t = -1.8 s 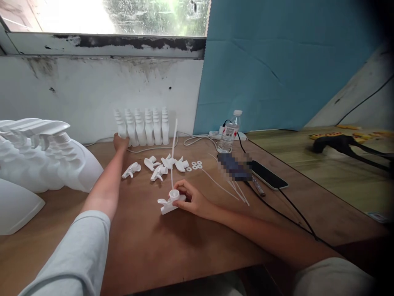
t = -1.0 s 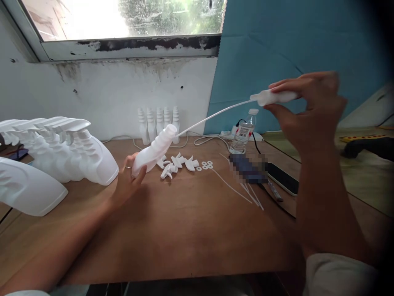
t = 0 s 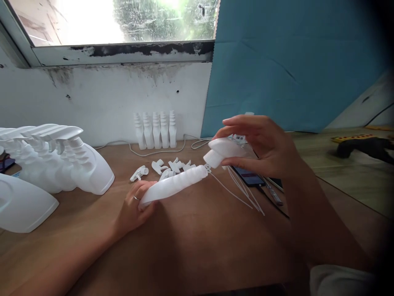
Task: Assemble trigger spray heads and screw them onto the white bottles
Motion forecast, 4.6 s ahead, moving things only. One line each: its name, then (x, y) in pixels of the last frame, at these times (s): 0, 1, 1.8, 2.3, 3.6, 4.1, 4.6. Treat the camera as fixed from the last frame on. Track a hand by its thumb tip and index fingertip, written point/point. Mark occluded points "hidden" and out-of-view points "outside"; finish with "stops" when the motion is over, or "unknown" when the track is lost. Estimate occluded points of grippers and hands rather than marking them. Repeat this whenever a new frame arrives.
white plastic bottle: (174, 184) (181, 199) (181, 201) (182, 207) (181, 209) stops
white spray head with tube: (236, 127) (188, 153) (188, 153) (189, 158) (184, 157) (183, 159) (184, 161)
left hand: (154, 199)/(156, 186) (171, 218)/(170, 205) (171, 219)/(170, 205) (162, 206)/(156, 173) (175, 161)/(182, 154) (175, 165)/(181, 159) (175, 167)/(181, 160)

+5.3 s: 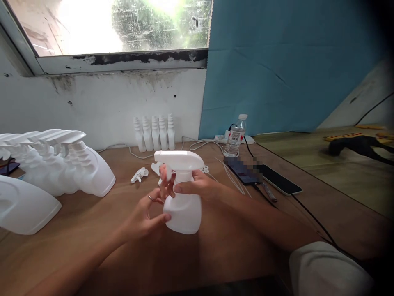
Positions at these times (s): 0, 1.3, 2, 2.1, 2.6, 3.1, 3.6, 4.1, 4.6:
white plastic bottle: (183, 208) (48, 198) stops
white spray head with tube: (180, 160) (9, 158) stops
white trigger spray head: (140, 174) (140, 174) (143, 176) (144, 178) (173, 203) (174, 207) stops
small white gasket ring: hidden (196, 174) (196, 179) (196, 184) (191, 190) (180, 208) hidden hidden hidden
left hand: (170, 211)/(171, 194) (86, 217)/(76, 214) (146, 179)/(146, 172) (148, 182)/(148, 176) (176, 214)/(182, 203) (179, 220)/(183, 208) (178, 217)/(177, 208) (177, 219)/(182, 216) (178, 218)/(179, 209)
right hand: (174, 193)/(172, 188) (206, 175)/(201, 173) (198, 185)/(193, 182) (198, 186)/(191, 182) (191, 192)/(193, 193) (190, 213)/(182, 212) (187, 214)/(181, 214) (186, 216)/(178, 210) (197, 187)/(192, 187)

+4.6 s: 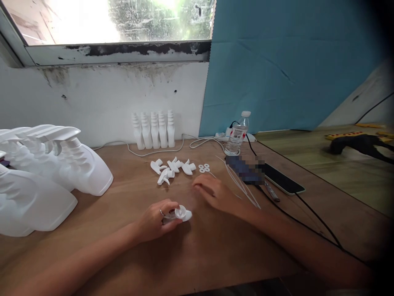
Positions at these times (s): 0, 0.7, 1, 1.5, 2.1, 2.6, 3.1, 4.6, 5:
white plastic bottle: (138, 132) (138, 132) (138, 132) (138, 132) (138, 132) (138, 132) (137, 131) (149, 161) (174, 174)
white trigger spray head: (179, 215) (179, 215) (180, 215) (180, 215) (180, 214) (179, 216) (180, 212) (231, 158) (219, 165)
thin white dip tube: (224, 184) (217, 176) (207, 176) (208, 188) (199, 174) (200, 183) (181, 172) (196, 156) hidden
left hand: (178, 220)/(179, 211) (180, 224)/(183, 213) (181, 224)/(182, 213) (180, 224)/(184, 212) (182, 223)/(182, 215) (181, 226)/(182, 211) (141, 145)/(135, 141) (133, 170)/(134, 161) (152, 184)/(155, 172)
right hand: (198, 187)/(193, 187) (220, 183)/(225, 184) (202, 184)/(203, 183) (197, 200)/(194, 201) (182, 203)/(185, 209) (181, 208)/(184, 214) (184, 221)/(181, 205) (229, 160)/(225, 153) (220, 168)/(215, 163)

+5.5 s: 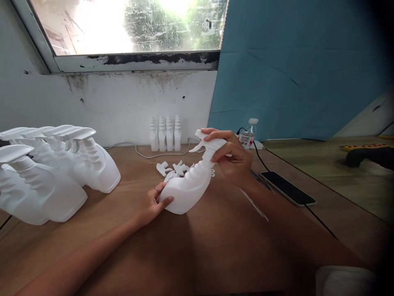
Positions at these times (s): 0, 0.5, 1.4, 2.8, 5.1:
white plastic bottle: (187, 187) (182, 190) (174, 198) (175, 200) (74, 195)
white trigger spray head: (209, 144) (184, 145) (177, 153) (175, 158) (42, 155)
left hand: (173, 198)/(174, 187) (167, 152)/(170, 134) (167, 147)/(167, 147) (165, 154)/(160, 157) (116, 215)/(115, 205)
right hand: (210, 153)/(213, 165) (191, 157)/(204, 175) (176, 169)/(169, 171) (178, 169)/(166, 172) unknown

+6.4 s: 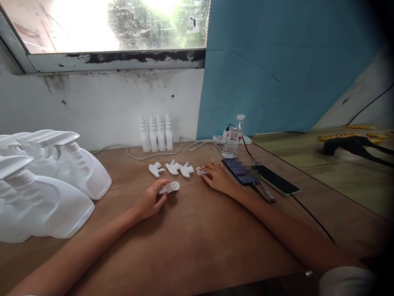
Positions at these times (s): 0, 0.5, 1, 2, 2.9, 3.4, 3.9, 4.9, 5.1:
white trigger spray head: (170, 187) (178, 197) stops
small white gasket ring: (199, 173) (195, 182) (185, 187) hidden hidden hidden hidden hidden hidden
thin white dip tube: (243, 192) (243, 192) (243, 192) (243, 192) (236, 188) (229, 182) (209, 162) (207, 168) (206, 168)
left hand: (166, 193)/(171, 183) (170, 199)/(175, 191) (172, 203)/(178, 193) (180, 207)/(183, 198) stops
right hand: (202, 174)/(198, 171) (196, 182)/(197, 185) (191, 188)/(189, 189) (184, 200)/(180, 196) (217, 174)/(219, 177) (224, 176)/(229, 181) (200, 171)/(199, 172) (196, 179)/(187, 183) (186, 187)/(183, 189)

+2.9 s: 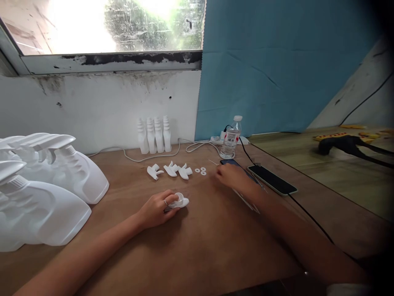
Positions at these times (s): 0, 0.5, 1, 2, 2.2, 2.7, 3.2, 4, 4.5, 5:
white plastic bottle: (143, 136) (143, 136) (143, 136) (143, 136) (143, 136) (143, 136) (142, 137) (138, 152) (149, 163) (155, 166)
white trigger spray head: (178, 201) (178, 201) (178, 202) (178, 202) (178, 202) (177, 202) (175, 204) (229, 148) (238, 144) (237, 145)
thin white dip tube: (235, 189) (228, 184) (205, 165) (203, 172) (202, 171) (189, 194) (181, 170) (187, 144) (201, 143) (204, 145)
left hand: (177, 208)/(179, 201) (177, 208)/(179, 200) (177, 209)/(179, 201) (177, 209)/(180, 201) (177, 209)/(180, 201) (177, 211)/(179, 201) (144, 152)/(138, 148) (133, 167)/(127, 160) (138, 178)/(135, 169) (140, 181)/(139, 169)
right hand: (216, 175)/(217, 178) (222, 177)/(228, 182) (199, 174)/(198, 174) (194, 182)/(186, 186) (185, 189)/(182, 192) (179, 195)/(180, 201) (178, 209)/(176, 198) (228, 149)/(229, 143) (238, 145)/(241, 138) (236, 147)/(239, 138)

